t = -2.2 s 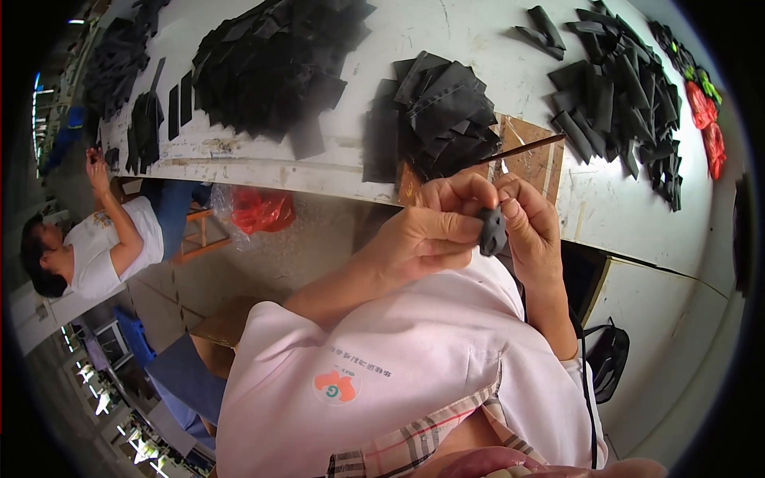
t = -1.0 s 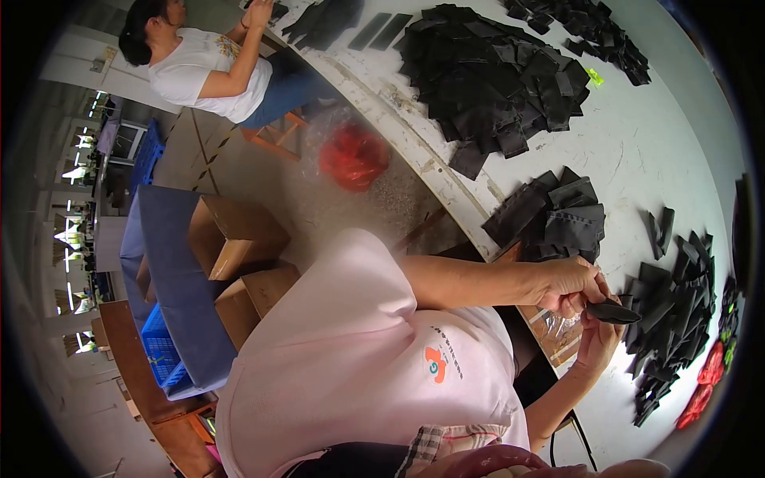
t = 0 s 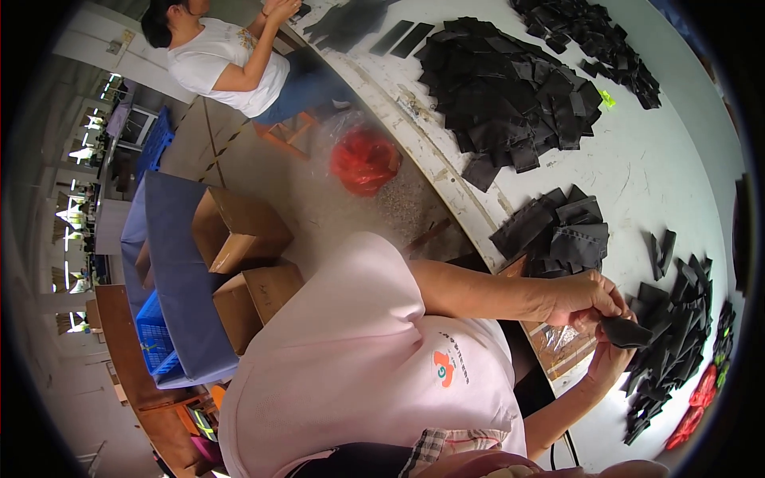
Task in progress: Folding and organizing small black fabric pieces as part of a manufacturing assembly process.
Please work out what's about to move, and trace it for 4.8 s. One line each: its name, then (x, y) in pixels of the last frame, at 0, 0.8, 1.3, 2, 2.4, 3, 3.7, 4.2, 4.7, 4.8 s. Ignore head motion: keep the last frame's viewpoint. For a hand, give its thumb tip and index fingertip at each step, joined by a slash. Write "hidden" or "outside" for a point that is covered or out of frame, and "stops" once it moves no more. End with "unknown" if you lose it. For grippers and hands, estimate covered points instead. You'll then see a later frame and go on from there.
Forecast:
small black fabric piece: (624, 332) (616, 322) (621, 314) (622, 321) (618, 333) (612, 312) (611, 318) (609, 301) stops
left hand: (618, 315)/(620, 314) (602, 314)/(602, 310) (607, 306)/(604, 303) (611, 312)/(615, 299) (616, 325)/(620, 319) (611, 312)/(615, 305) (629, 325)/(632, 319) (626, 281)/(627, 286) (635, 297)/(635, 299) (629, 300)/(630, 300)
right hand: (621, 325)/(626, 311) (607, 320)/(603, 311) (611, 314)/(603, 309) (612, 317)/(606, 313) (615, 329)/(614, 322) (592, 314)/(594, 315) (590, 310)/(589, 314) (583, 306)/(587, 316) stops

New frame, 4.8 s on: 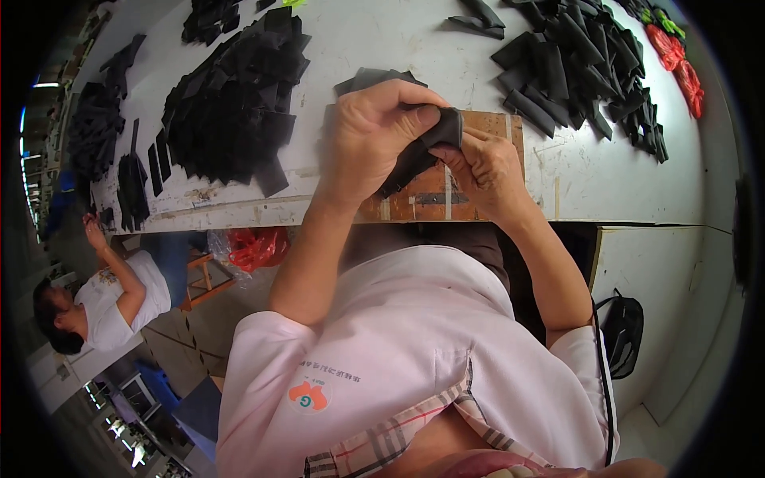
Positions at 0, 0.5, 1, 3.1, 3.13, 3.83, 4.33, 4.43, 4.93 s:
small black fabric piece: hidden hidden (316, 132) (380, 196) (381, 197) (384, 198) (383, 186) stops
left hand: (432, 108)/(440, 104) (328, 143)/(301, 132) (321, 164)/(315, 164) (363, 189)/(366, 178) (365, 191)/(367, 180) (368, 191)/(370, 189) (368, 190)/(365, 187) (374, 188)/(365, 180) (368, 186)/(366, 175)
right hand: (438, 156)/(458, 159) (606, 45)/(574, 63) (401, 204)/(409, 199) (384, 183)/(388, 172) (385, 185)/(390, 174) (388, 199)/(391, 185) (392, 187)/(391, 181) (398, 182)/(395, 175) (399, 182)/(399, 184)

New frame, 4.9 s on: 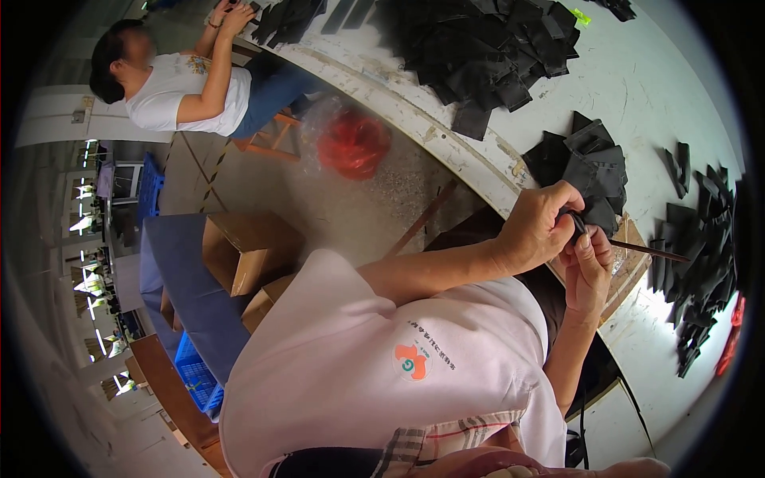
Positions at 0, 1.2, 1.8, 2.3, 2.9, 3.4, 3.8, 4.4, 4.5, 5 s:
small black fabric piece: (575, 222) (658, 313) (661, 234) (666, 241) (676, 270) (682, 277) (647, 254) (645, 247) (645, 248) (660, 240)
left hand: (565, 216)/(573, 208) (671, 271)/(687, 268) (655, 211)/(665, 210) (659, 221)/(659, 210) (676, 258)/(675, 246) (675, 250)/(678, 250) (640, 244)/(641, 240) (643, 244)/(655, 217) (652, 247)/(667, 220) (661, 236)/(666, 230)
right hand: (585, 235)/(580, 235) (686, 287)/(669, 290) (667, 243)/(657, 241) (667, 252)/(662, 239) (674, 268)/(671, 239) (682, 275)/(676, 239) (641, 256)/(641, 238) (643, 240)/(628, 236) (647, 243)/(633, 238) (637, 258)/(646, 266)

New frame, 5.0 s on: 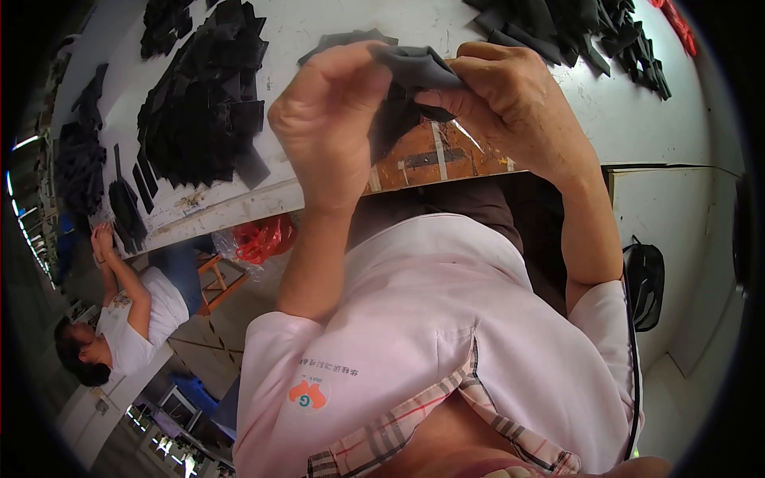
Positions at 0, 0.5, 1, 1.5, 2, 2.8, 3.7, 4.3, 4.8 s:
small black fabric piece: (418, 68) (463, 78) (402, 78) (430, 38) hidden hidden hidden hidden hidden
small black fabric piece: hidden hidden hidden hidden (328, 57) (356, 147) (404, 162) (399, 171) (405, 134)
left hand: (392, 76)/(392, 62) (477, 87)/(466, 75) (336, 66)/(360, 49) (325, 50)/(334, 39) (315, 53)/(304, 54) (325, 135)/(316, 121) (369, 169)/(380, 165) (376, 161)/(381, 156) (390, 161)/(391, 154)
right hand: (427, 113)/(462, 95) (434, 108)/(442, 110) (417, 114)/(443, 106) (458, 66)/(453, 77) (504, 87)/(478, 124) (364, 173)/(377, 128) (435, 172)/(425, 154) (412, 195)/(410, 167) (397, 179)/(414, 156)

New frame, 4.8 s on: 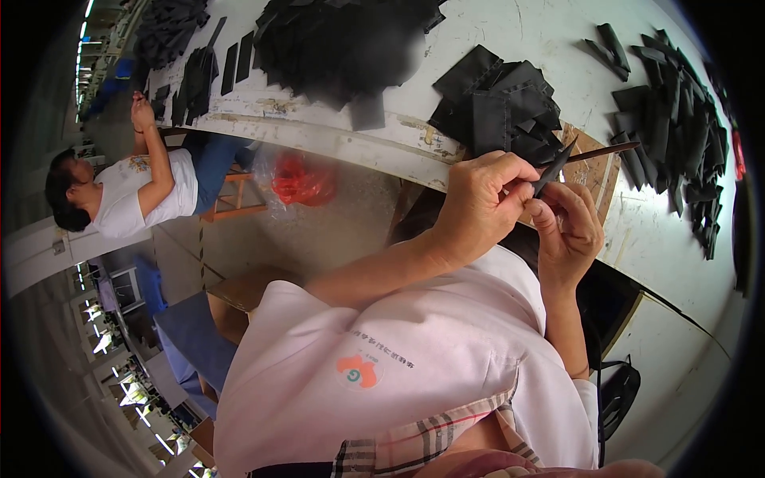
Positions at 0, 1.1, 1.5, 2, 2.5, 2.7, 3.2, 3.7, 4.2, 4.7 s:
small black fabric piece: (551, 171) (519, 184) (538, 226) (591, 183) (583, 138) (594, 113) (600, 152) (598, 138) (605, 153) (580, 151)
left hand: (526, 183)/(532, 178) (513, 188)/(520, 171) (528, 217)/(543, 192) (589, 170)/(590, 162) (563, 120)/(569, 124) (569, 99)/(585, 109) (588, 155)/(602, 134) (623, 167)/(623, 143) (618, 136)/(618, 124) (574, 117)/(579, 112)
right hand: (527, 201)/(546, 191) (537, 191)/(537, 198) (557, 195)/(547, 200) (606, 175)/(603, 183) (600, 134)/(585, 155) (607, 121)/(593, 146) (608, 157)/(600, 146) (567, 170)/(579, 175) (566, 169)/(583, 163) (558, 170)/(577, 174)

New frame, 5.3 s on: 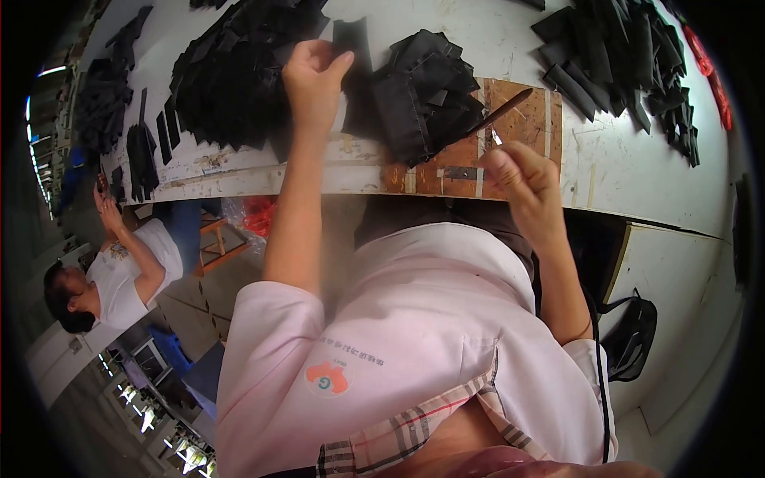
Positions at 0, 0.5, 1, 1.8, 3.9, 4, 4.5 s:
small black fabric piece: (351, 50) (471, 158) (474, 160) (464, 168) (508, 116) (497, 109) (498, 116)
left hand: (353, 58)/(337, 44) (440, 165)/(417, 130) (447, 167)/(453, 170) (457, 168)/(454, 149) (468, 92)/(482, 74) (462, 93)/(475, 76) (471, 130)/(477, 100)
right hand: (498, 150)/(485, 160) (464, 168)/(471, 163) (484, 184)/(484, 166) (481, 167)/(478, 159) (522, 81)/(516, 116) (511, 79)/(509, 114) (510, 84)/(505, 117)

